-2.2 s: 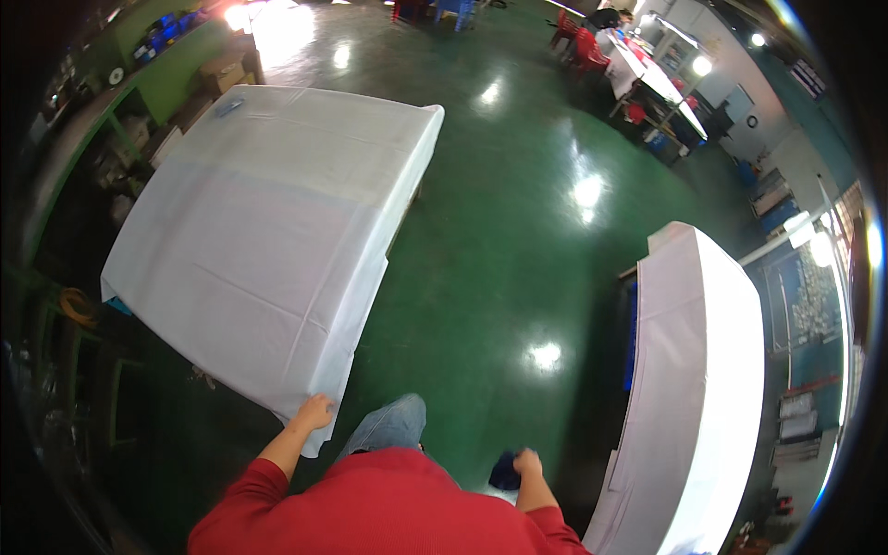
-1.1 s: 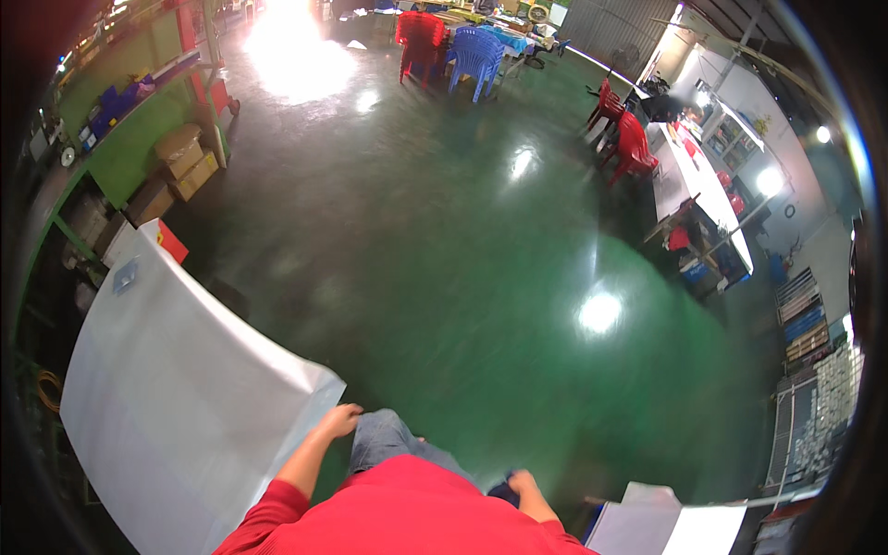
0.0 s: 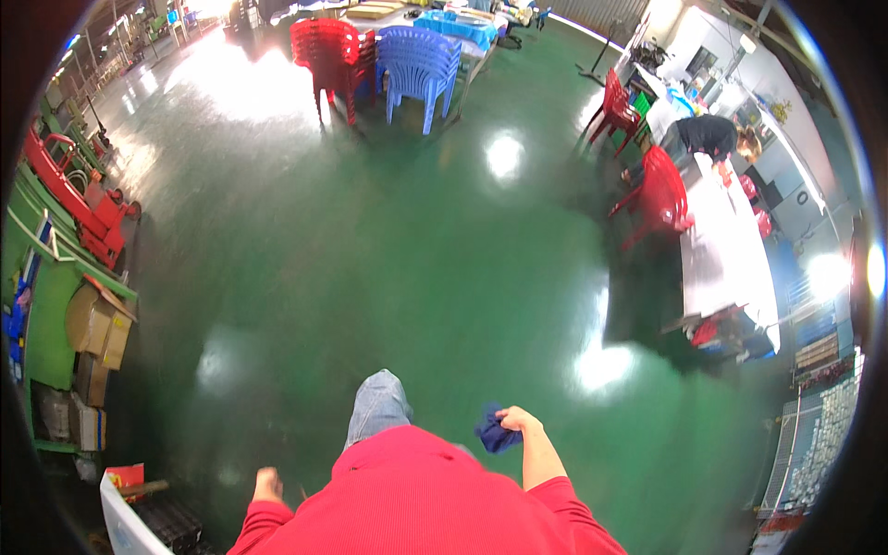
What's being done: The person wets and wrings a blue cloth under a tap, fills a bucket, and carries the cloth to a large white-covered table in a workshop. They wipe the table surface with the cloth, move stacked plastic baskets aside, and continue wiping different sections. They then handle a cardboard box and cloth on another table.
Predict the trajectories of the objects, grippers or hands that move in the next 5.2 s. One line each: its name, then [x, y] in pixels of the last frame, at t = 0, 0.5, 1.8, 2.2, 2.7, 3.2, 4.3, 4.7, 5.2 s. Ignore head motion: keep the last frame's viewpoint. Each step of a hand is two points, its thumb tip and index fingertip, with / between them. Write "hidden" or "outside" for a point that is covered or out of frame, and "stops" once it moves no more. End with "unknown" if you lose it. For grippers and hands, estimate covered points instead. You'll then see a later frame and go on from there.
dark blue cloth: [495, 430] [535, 297] [542, 30] [501, 3] [472, 20] [473, 18] [485, 14] stops
worn cardboard box with yellow tape: hidden [476, 17] [476, 17] [476, 17] [476, 17] [476, 17] [476, 17] [474, 26] [497, 16]
left hand: [276, 468]/[282, 470] [396, 139]/[397, 139] [530, 42]/[530, 45] [509, 25]/[510, 27] [486, 11]/[484, 12] [482, 12]/[480, 12] [482, 4]/[476, 5] [471, 19]/[465, 24] [492, 11]/[483, 20]
right hand: [501, 424]/[491, 416] [540, 295]/[537, 298] [547, 31]/[542, 26] [504, 6]/[499, 2] [476, 25]/[472, 22] [470, 21]/[467, 19] [478, 17]/[472, 15] [473, 23]/[470, 28] [504, 8]/[499, 14]

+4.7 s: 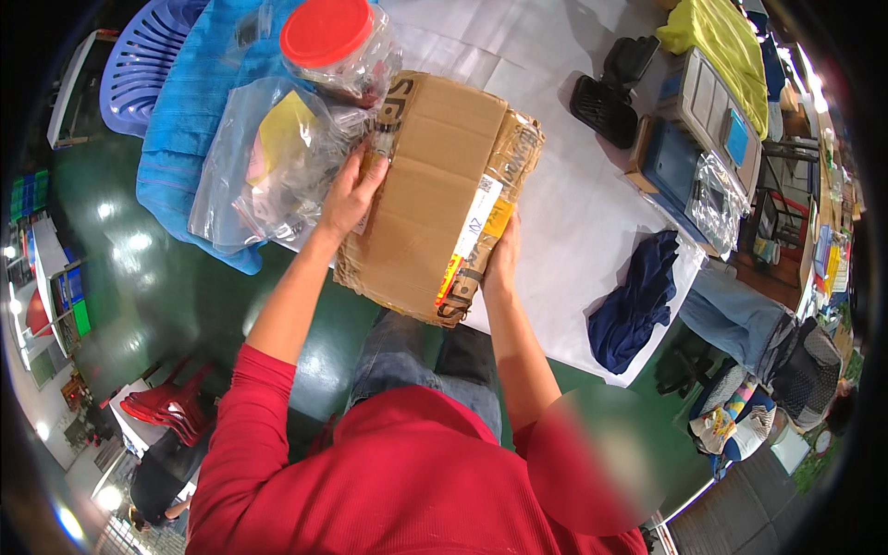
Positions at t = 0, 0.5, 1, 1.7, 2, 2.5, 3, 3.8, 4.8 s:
dark blue cloth: [634, 302] [634, 302] [610, 299] [422, 195] [464, 120] [422, 214] [614, 333] [605, 331] [622, 334]
worn cardboard box with yellow tape: [437, 198] [403, 327] [378, 434] [356, 436] [342, 433] [329, 421] [330, 421] [372, 419] [426, 235]
left hand: [383, 159]/[375, 137] [326, 285]/[331, 219] [321, 438]/[325, 390] [294, 445]/[312, 409] [279, 435]/[299, 401] [268, 414]/[289, 379] [274, 401]/[294, 367] [338, 399]/[357, 369] [392, 196]/[388, 166]
right hand: [513, 210]/[496, 195] [468, 407]/[451, 354] [595, 291]/[625, 282] [423, 195]/[420, 168] [472, 92]/[471, 71] [434, 203]/[423, 183] [630, 326]/[643, 329] [602, 339]/[621, 329] [486, 258]/[493, 229]

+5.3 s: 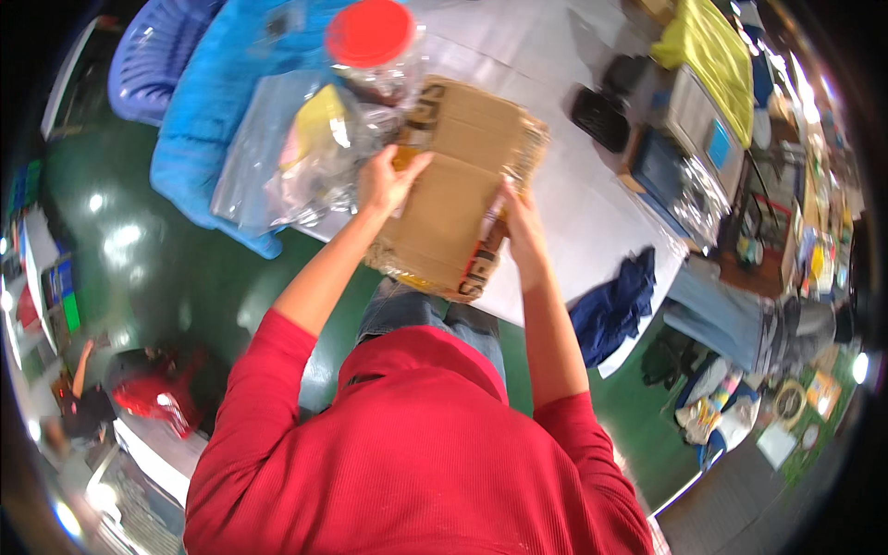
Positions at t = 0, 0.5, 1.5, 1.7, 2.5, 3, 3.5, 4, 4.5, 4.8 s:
dark blue cloth: [613, 309] [613, 302] [524, 280] [529, 290] [331, 272] [229, 181] [172, 122] [176, 32] outside outside
left hand: [425, 162]/[400, 158] [394, 181]/[385, 147] [368, 319]/[372, 299] [262, 334]/[260, 319] unknown
right hand: [501, 177]/[507, 170] [581, 292]/[609, 286] [504, 275]/[516, 263] [529, 285]/[534, 276] [310, 278]/[319, 273] [194, 237]/[204, 235] [164, 118]/[176, 118] [185, 29]/[186, 37] outside outside

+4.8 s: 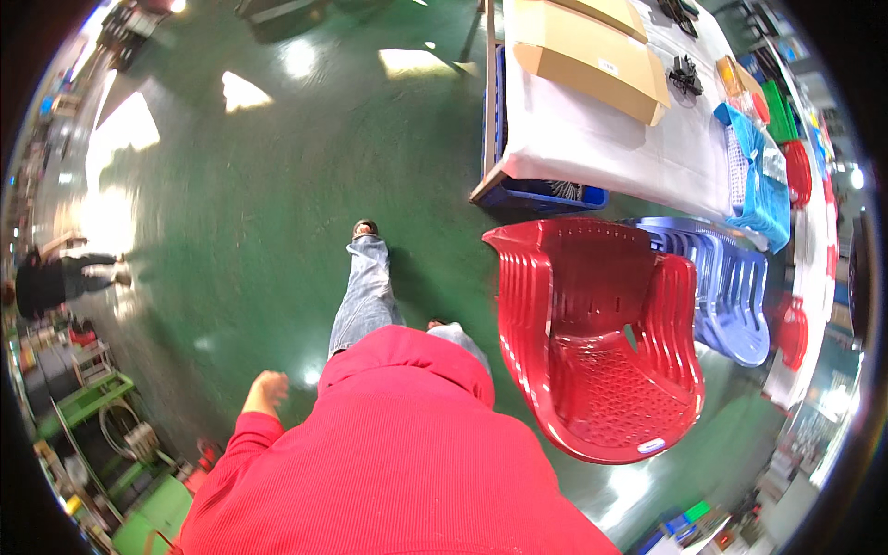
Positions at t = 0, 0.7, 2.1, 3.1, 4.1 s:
dark blue cloth: [542, 412] [414, 281] [520, 123] [646, 34] [619, 1]
black power adapter with cable: [685, 76] [685, 76] [682, 51] [604, 19] [604, 19]
black stand with flat base: [679, 14] [679, 14] [679, 14] [682, 18] outside
left hand: [286, 381]/[287, 385] [601, 2]/[608, 8] [674, 37]/[677, 46] [690, 5]/[691, 1] outside
right hand: [495, 448]/[503, 443] [415, 261]/[415, 268] [528, 128]/[541, 149] [647, 47]/[655, 41] [617, 8]/outside

